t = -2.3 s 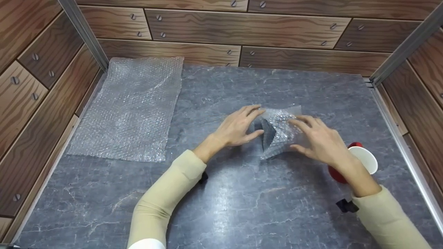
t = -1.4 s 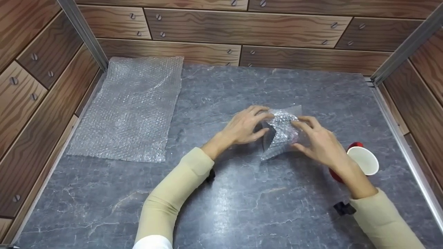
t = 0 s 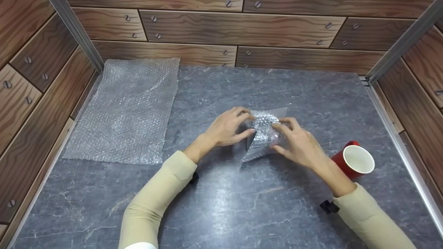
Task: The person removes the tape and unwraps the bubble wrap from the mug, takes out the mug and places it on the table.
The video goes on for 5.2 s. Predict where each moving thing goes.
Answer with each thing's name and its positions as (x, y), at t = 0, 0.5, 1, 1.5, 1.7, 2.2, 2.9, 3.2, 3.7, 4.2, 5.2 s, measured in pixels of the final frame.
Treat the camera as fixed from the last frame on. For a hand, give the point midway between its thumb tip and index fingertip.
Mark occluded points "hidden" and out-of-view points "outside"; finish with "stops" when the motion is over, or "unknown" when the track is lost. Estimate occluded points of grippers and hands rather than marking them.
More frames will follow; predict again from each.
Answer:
bubble wrap sheet with clear tape: (264, 131) (257, 132) (250, 134) (244, 135) stops
left hand: (260, 129) (255, 129) (247, 130) (241, 131) (239, 131) (237, 131) (242, 137) (244, 140) (246, 142) stops
right hand: (277, 139) (272, 140) (263, 142) (257, 143) (255, 143) (253, 143) (262, 145) (265, 145) (262, 145) (258, 145) (256, 140)

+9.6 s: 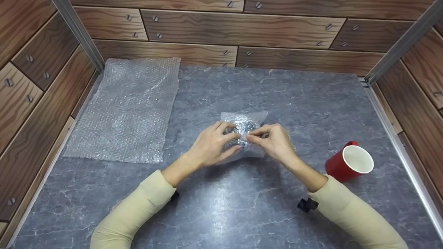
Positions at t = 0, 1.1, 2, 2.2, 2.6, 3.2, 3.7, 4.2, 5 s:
left hand: (247, 145) (247, 145) (248, 142) (247, 142) (247, 142) (247, 143) (246, 143) (245, 136) (246, 132)

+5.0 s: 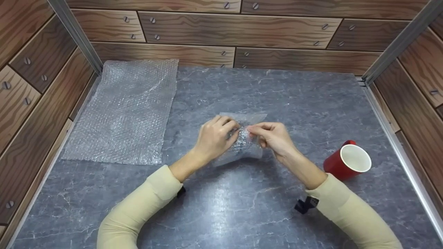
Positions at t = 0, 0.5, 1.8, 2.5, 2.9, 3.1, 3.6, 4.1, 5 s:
left hand: (244, 133) (244, 132) (245, 118) (240, 100) (237, 95) (237, 94) (236, 91) (230, 90) (232, 95)
right hand: (253, 132) (255, 132) (260, 140) stops

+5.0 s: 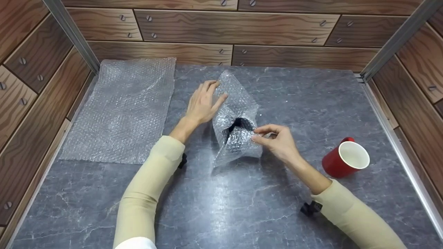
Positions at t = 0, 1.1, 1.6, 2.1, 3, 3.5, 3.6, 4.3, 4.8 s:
left hand: (230, 93) (238, 116) (239, 123) (240, 131) stops
right hand: (259, 139) (259, 138) (259, 138) (259, 138) (260, 140) (263, 143) (264, 144) (268, 154) (269, 163)

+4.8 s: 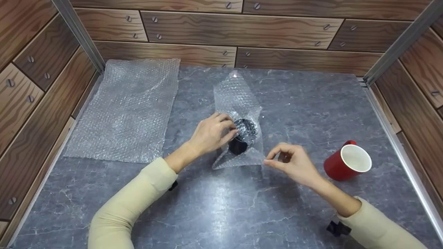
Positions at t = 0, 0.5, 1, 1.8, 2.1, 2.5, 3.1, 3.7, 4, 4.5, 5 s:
right hand: (271, 164) (271, 173) (271, 183) (270, 193) (270, 197) (269, 192) (268, 160) (262, 144) (258, 144) stops

